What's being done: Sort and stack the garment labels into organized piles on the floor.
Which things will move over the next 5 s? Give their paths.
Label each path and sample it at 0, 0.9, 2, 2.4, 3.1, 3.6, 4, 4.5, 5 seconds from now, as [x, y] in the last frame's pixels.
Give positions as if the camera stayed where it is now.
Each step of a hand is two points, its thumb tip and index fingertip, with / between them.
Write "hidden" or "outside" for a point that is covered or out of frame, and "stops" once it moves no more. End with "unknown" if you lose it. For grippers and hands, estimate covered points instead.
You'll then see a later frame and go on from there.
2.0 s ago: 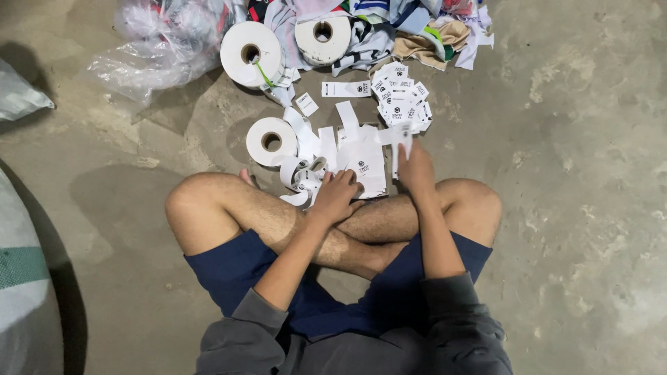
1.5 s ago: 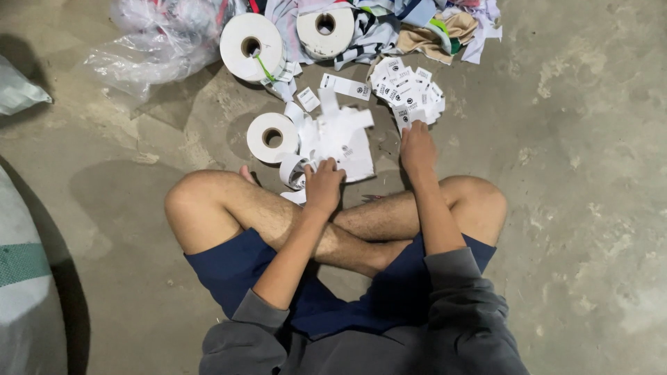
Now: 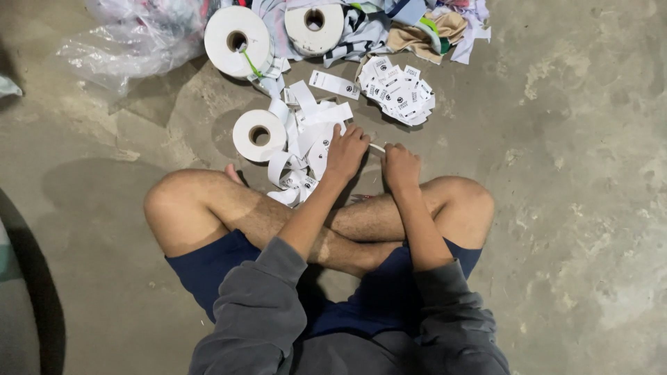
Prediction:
small bundle of white labels: [376, 148] [374, 144] [317, 152] [312, 153] [313, 151] [318, 151] [319, 142] [379, 127] [372, 139]
left hand: [360, 145]/[366, 141] [370, 134]/[358, 125] [316, 125]/[324, 121] [288, 119]/[298, 117] [305, 124]/[311, 120] [318, 129]/[326, 125] [333, 134]/[347, 134] [344, 139]/[338, 123] [355, 135]/[357, 134]
right hand: [385, 158]/[388, 153] [370, 146]/[373, 140] [341, 170]/[332, 167] [339, 169]/[332, 163] [337, 169]/[335, 164] [336, 171]/[335, 167] [344, 160]/[346, 150] [382, 136]/[387, 134] [383, 148]/[386, 144]

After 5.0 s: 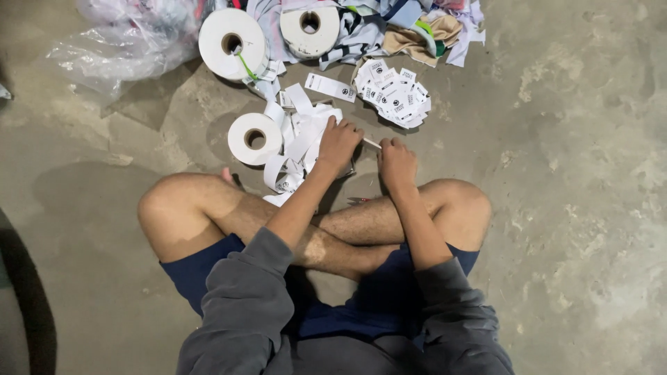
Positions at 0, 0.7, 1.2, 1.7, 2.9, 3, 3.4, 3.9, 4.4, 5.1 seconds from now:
stack of long white labels: [316, 135] [316, 135] [316, 135] [316, 135] [319, 155] [330, 154] [345, 157] [352, 162] stops
small bundle of white labels: [371, 144] [383, 152] [381, 145] [376, 144] [277, 138] [282, 136] [299, 139] [300, 138] [335, 169] [308, 142]
left hand: [353, 139]/[356, 139] [369, 147]/[384, 134] [362, 141]/[366, 140] [364, 139]/[367, 139] [266, 116]/[292, 117] [279, 120]/[300, 119] [298, 128]/[321, 132] [299, 126]/[323, 134] [321, 143]/[334, 161] [312, 140]/[326, 141]
right hand: [382, 152]/[385, 149] [397, 160]/[393, 155] [392, 151]/[393, 150] [380, 148]/[381, 146] [343, 184]/[342, 182] [354, 185]/[355, 184] [327, 185]/[338, 162] [368, 153]/[368, 152] [353, 160]/[356, 157] [351, 177]/[359, 158]

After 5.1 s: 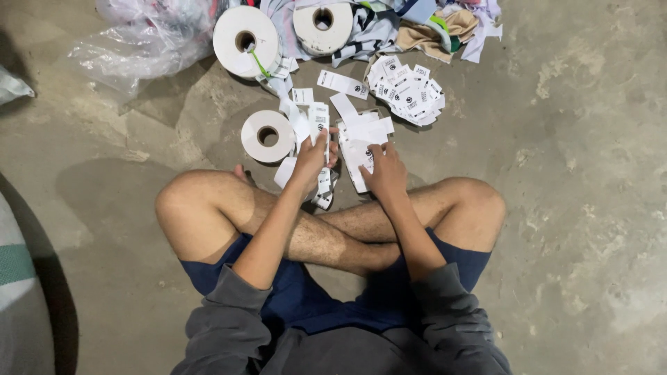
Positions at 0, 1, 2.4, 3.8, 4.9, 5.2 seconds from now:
small bundle of white labels: [320, 133] [343, 138] [316, 128] [333, 138] stops
left hand: [324, 131]/[338, 132] [341, 143]/[343, 153] [324, 123]/[330, 121] [343, 136]/[356, 137] [344, 141]/[343, 147] [335, 131]/[345, 135]
right hand: [362, 169]/[371, 149] [352, 162]/[351, 155] [350, 167]/[363, 175] [374, 158]/[379, 149] [350, 165]/[347, 159] [380, 143]/[375, 147]

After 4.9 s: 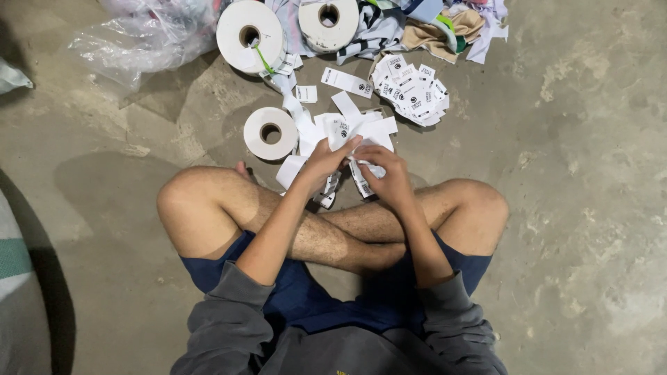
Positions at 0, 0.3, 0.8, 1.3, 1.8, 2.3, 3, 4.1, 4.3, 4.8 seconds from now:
small bundle of white labels: [338, 138] [336, 135] [334, 134] [333, 129] [343, 182] [316, 132] [326, 130] [349, 140] [356, 144] [364, 148]
left hand: [348, 140]/[347, 146] [340, 129]/[349, 133] [345, 131]/[353, 130] [335, 131]/[339, 141] [361, 140]/[364, 163] [327, 121]/[337, 128] [346, 133]/[339, 135] [358, 141]/[361, 142] [372, 136]/[377, 140] [359, 161]/[372, 141]
right hand: [355, 163]/[351, 157] [384, 143]/[379, 147] [353, 165]/[356, 162] [381, 146]/[384, 144] [356, 172]/[354, 166] [378, 174]/[371, 157] [367, 156]/[365, 157] [371, 156]/[371, 140] [357, 163]/[356, 157] [370, 155]/[374, 148]

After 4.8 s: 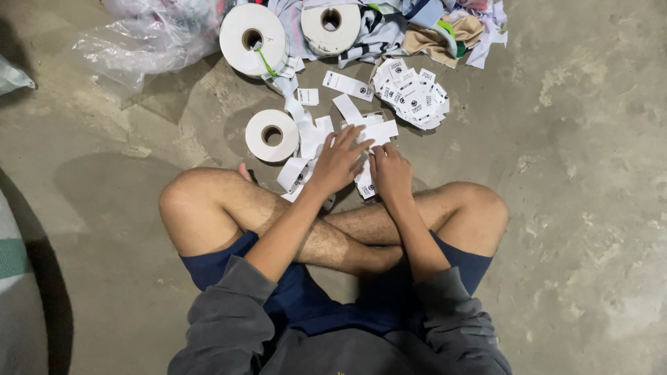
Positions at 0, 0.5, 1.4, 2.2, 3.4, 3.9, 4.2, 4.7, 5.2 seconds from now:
small bundle of white labels: [365, 152] [365, 148] [342, 150] [337, 134] [331, 131] [363, 147] [364, 157] [348, 152] [352, 160]
left hand: [359, 165]/[373, 145] [361, 149]/[359, 133] [348, 127]/[361, 135] [344, 126]/[354, 124] [338, 124]/[353, 127] [373, 147]/[370, 137] [369, 143]/[376, 142] [351, 134]/[355, 137] [349, 140]/[351, 128]
right hand: [371, 159]/[374, 152] [377, 159]/[379, 155] [341, 169]/[339, 169] [350, 169]/[347, 169] [348, 164]/[346, 164] [359, 165]/[358, 157] [366, 164]/[364, 157] [343, 176]/[350, 156] [354, 164]/[343, 164]

